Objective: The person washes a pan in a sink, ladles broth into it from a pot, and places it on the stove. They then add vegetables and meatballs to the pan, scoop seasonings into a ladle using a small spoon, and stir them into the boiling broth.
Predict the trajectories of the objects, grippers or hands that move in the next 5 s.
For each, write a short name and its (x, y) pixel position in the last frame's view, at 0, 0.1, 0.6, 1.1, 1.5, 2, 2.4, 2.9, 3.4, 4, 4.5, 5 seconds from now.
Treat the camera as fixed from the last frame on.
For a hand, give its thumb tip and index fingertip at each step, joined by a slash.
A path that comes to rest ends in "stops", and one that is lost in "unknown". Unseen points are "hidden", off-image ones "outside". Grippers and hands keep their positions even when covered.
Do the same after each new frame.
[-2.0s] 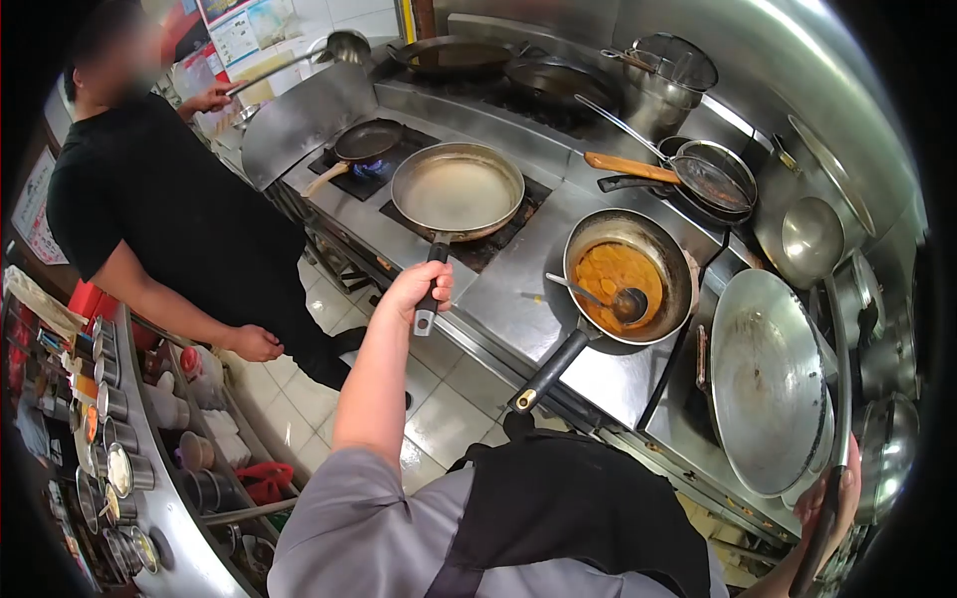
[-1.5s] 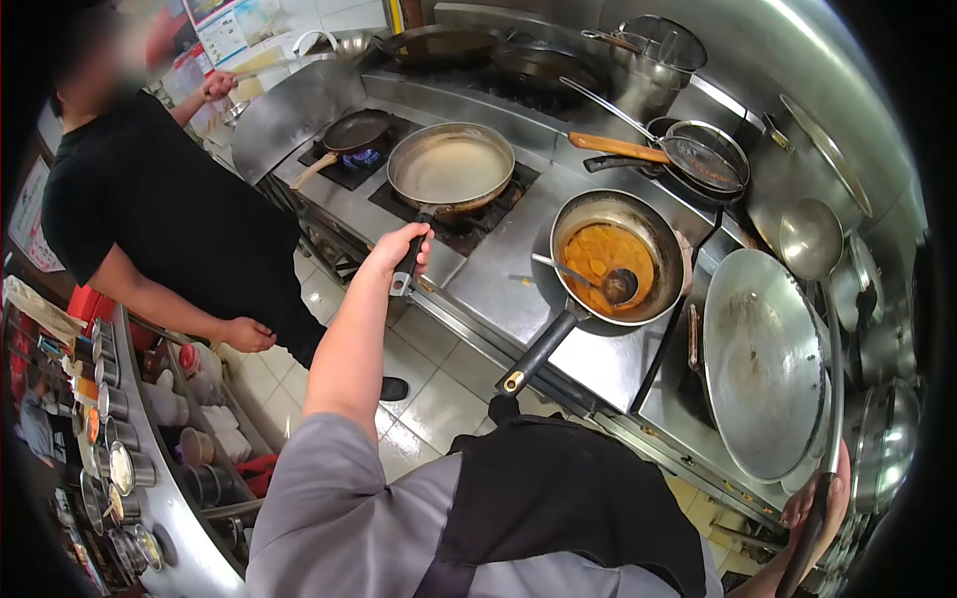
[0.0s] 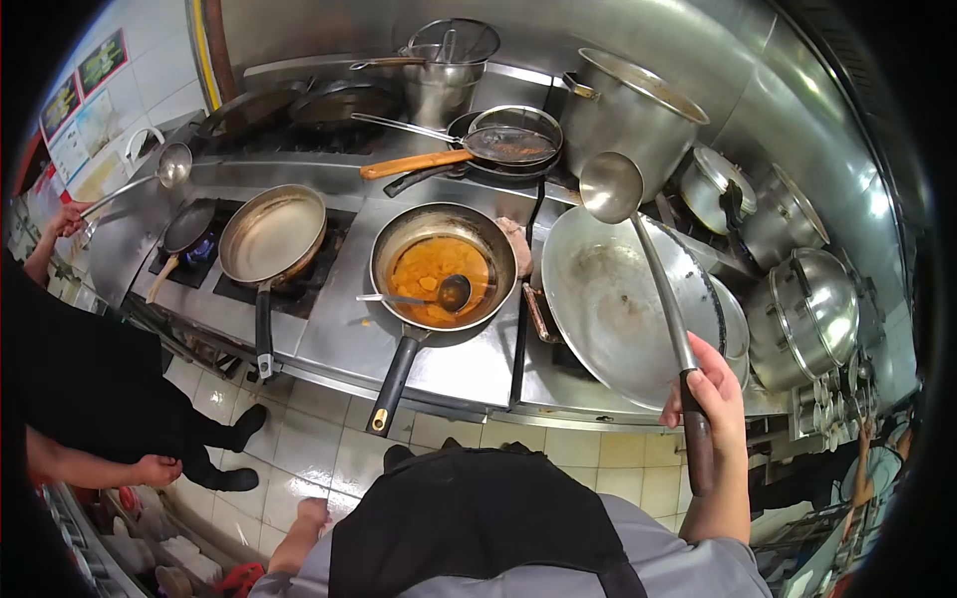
long steel ladle with wooden handle: (659, 292) (656, 292) (644, 285) (600, 248) (442, 214) (336, 252) (335, 258) (294, 282) (289, 282) (293, 291) stops
left hand: (324, 505)/(322, 506) (330, 525)/(327, 524) (320, 498)/(326, 505) (245, 347)/(267, 352) (243, 347)/(255, 352) (237, 402)/(260, 405) (308, 505)/(314, 511) (282, 501)/(285, 506) (280, 513)/(276, 520) (277, 494)/(276, 494) (278, 504)/(275, 507) (288, 555)/(291, 561)
right hand: (692, 375)/(682, 335) (692, 371)/(680, 337) (687, 355)/(676, 320) (667, 350)/(655, 296) (528, 357)/(513, 270) (348, 295)/(345, 268) (334, 280)/(340, 266) (290, 290)/(305, 288) (299, 339)/(306, 300) (316, 352)/(328, 311) (349, 254)/(346, 252) (390, 124)/(378, 132)

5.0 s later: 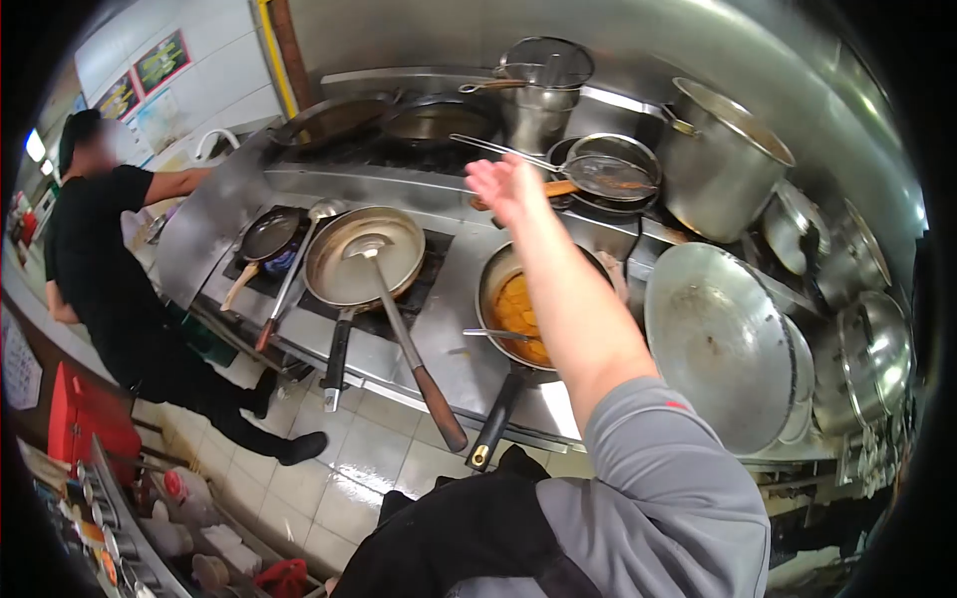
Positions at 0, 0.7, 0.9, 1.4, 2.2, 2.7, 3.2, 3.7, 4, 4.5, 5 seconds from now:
long steel ladle with wooden handle: (398, 324) (398, 324) (398, 324) (398, 324) (398, 324) (398, 324) (356, 351) (327, 345) (317, 346) (306, 345) (305, 347)
large mesh strainer with wooden handle: (546, 63) (546, 63) (546, 63) (541, 62) (427, 38) (376, 89) (388, 164) (353, 215) (343, 259) (313, 294) (329, 268)
left hand: (346, 564)/(347, 570) (364, 581)/(364, 584) (357, 575)/(358, 576) (363, 586)/(362, 587) (372, 446)/(383, 451) (426, 399)/(457, 408) (386, 443)/(387, 450) (363, 484)/(365, 480) (350, 491)/(352, 483) (340, 489)/(339, 482) (337, 489)/(340, 479)
right hand: (504, 154)/(490, 161) (519, 79)/(491, 101) (520, 117)/(498, 139) (488, 80)/(483, 82) (530, 254)/(518, 230) (548, 329)/(537, 304) (523, 302)/(520, 298) (486, 287)/(482, 260) (459, 321)/(459, 315) (459, 305)/(461, 317) (459, 324)/(466, 315)

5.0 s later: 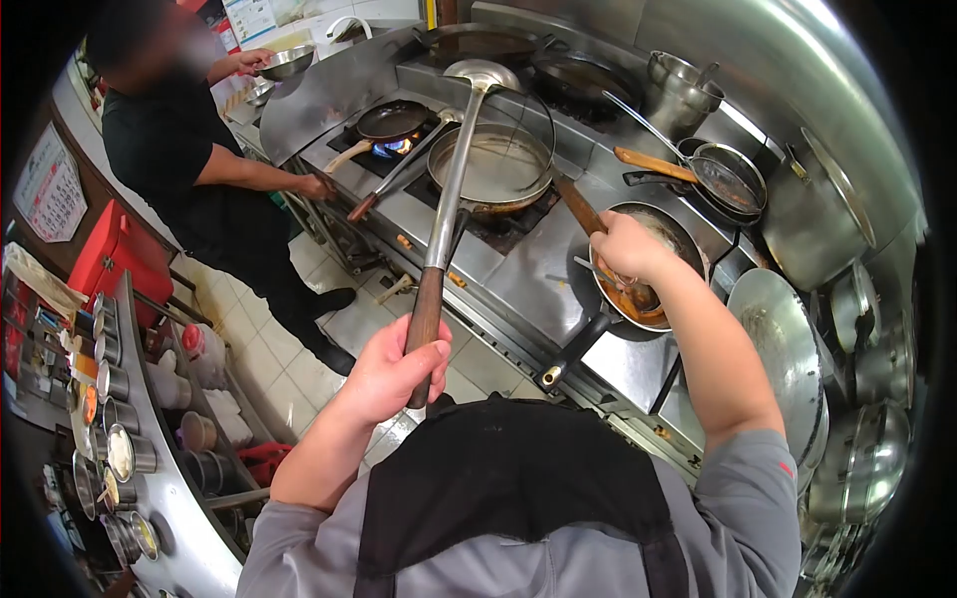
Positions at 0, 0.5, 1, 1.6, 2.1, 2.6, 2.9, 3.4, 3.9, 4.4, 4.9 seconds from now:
long steel ladle with wooden handle: (447, 206) (434, 203) (448, 222) (479, 230) (496, 232) stops
large mesh strainer with wooden handle: (505, 142) (500, 150) (686, 16) (703, 76) (677, 76) (677, 76) (677, 76) (677, 76) (677, 76) (677, 76) hidden
dark frying pan of orange sauce: (646, 272) (646, 272) (646, 272) (646, 272) (646, 272) (646, 272) (652, 266) (665, 257) (657, 250) stops
left hand: (446, 348)/(448, 340) (437, 344)/(436, 337) (448, 346)/(448, 343) (492, 343)/(488, 344) (507, 309)/(498, 320) (485, 283)/(505, 308) (458, 308)/(475, 333) (441, 337)/(451, 358) (406, 395)/(402, 402) (381, 462)/(374, 469) (367, 502)/(366, 510)
right hand: (595, 241)/(597, 239) (617, 218)/(615, 231) (747, 77)/(744, 89) (740, 91)/(732, 96) (763, 143)/(744, 146) (616, 350)/(606, 373) (571, 339)/(563, 346) (617, 350)/(613, 354) (654, 364)/(657, 344) (530, 552)/(435, 541) (343, 504)/(295, 501)

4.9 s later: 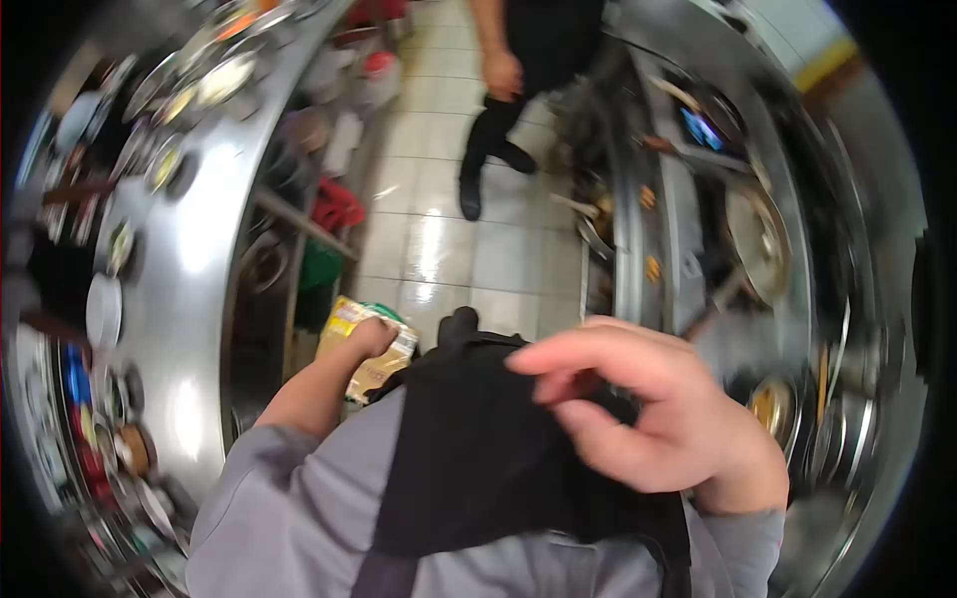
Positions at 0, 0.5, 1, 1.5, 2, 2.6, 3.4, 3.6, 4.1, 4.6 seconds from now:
left hand: (396, 330)/(383, 333) (290, 246)/(283, 238) (171, 313)/(155, 316) (176, 333)/(158, 345) (179, 340)/(161, 356) (145, 327)/(125, 340) unknown
right hand: (574, 410)/(536, 360) (460, 129)/(455, 136) (360, 140)/(363, 144) (352, 136)/(354, 141) (383, 125)/(387, 129) (339, 132)/(345, 136) (371, 119)/(383, 128) (374, 119)/(386, 128) (403, 121)/(408, 125) (602, 236)/(637, 186)

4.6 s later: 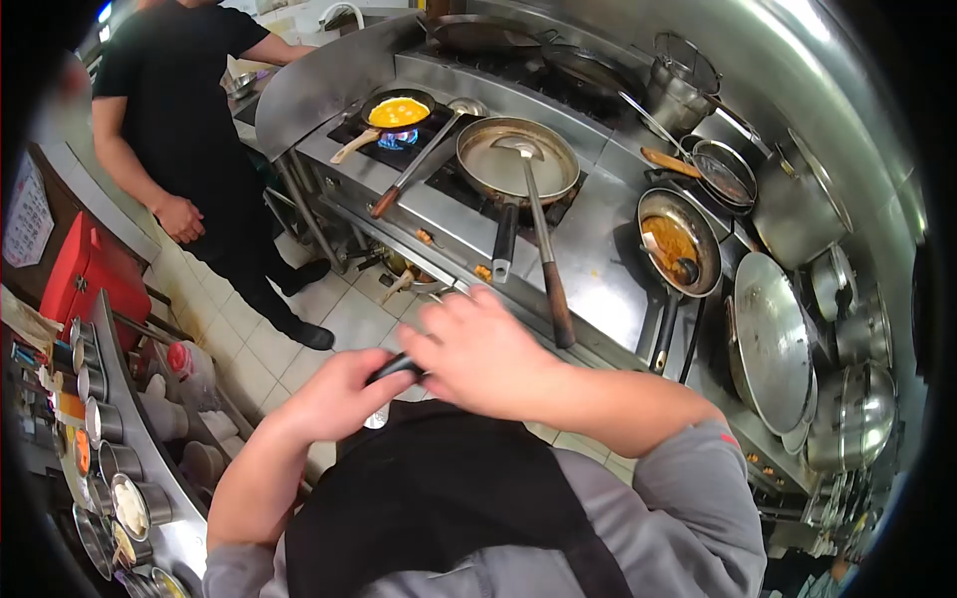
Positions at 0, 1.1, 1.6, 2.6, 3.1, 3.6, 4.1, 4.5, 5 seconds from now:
long black gas lighter: (393, 368) (581, 223) (577, 221) hidden hidden hidden hidden hidden hidden
left hand: (406, 378)/(397, 382) (487, 278)/(479, 279) (411, 248)/(415, 255) (410, 239)/(429, 251) (416, 256)/(431, 278) (370, 324)/(375, 350) (349, 331)/(358, 358) stops
right hand: (434, 383)/(411, 333) (577, 227)/(604, 224) (573, 223)/(599, 230) (555, 216)/(572, 221) (562, 226)/(577, 218) (559, 213)/(572, 214) (556, 214)/(570, 213) (548, 216)/(572, 211) (547, 216)/(572, 217)

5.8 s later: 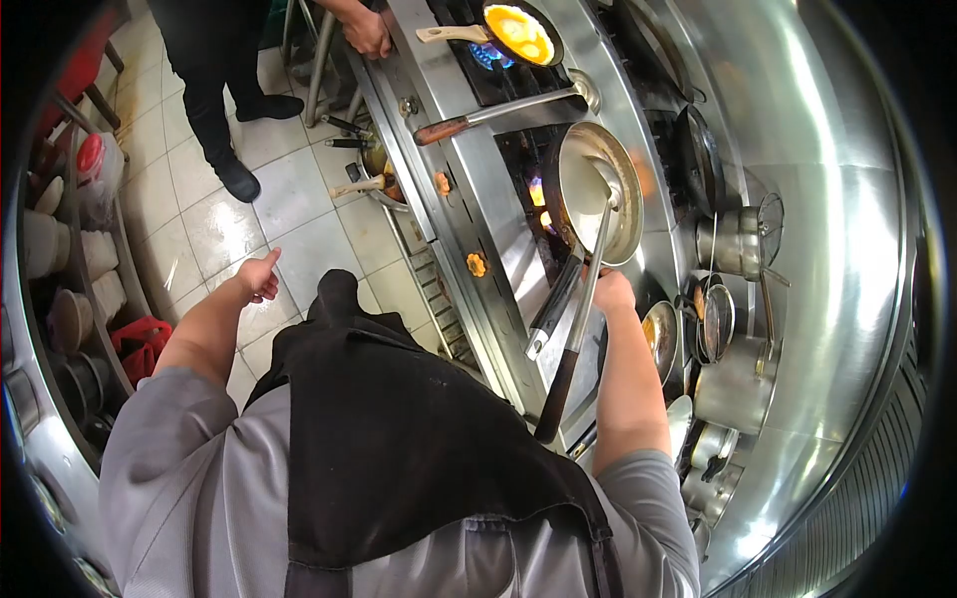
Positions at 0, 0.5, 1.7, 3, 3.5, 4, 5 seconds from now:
long black gas lighter: hidden (612, 299) (594, 491) hidden hidden hidden hidden
left hand: (279, 247)/(274, 283) (282, 254)/(274, 285) (337, 251)/(311, 253) (395, 451)/(387, 437) unknown
right hand: (583, 271)/(600, 277) (609, 318)/(626, 318) (577, 492)/(577, 486) unknown

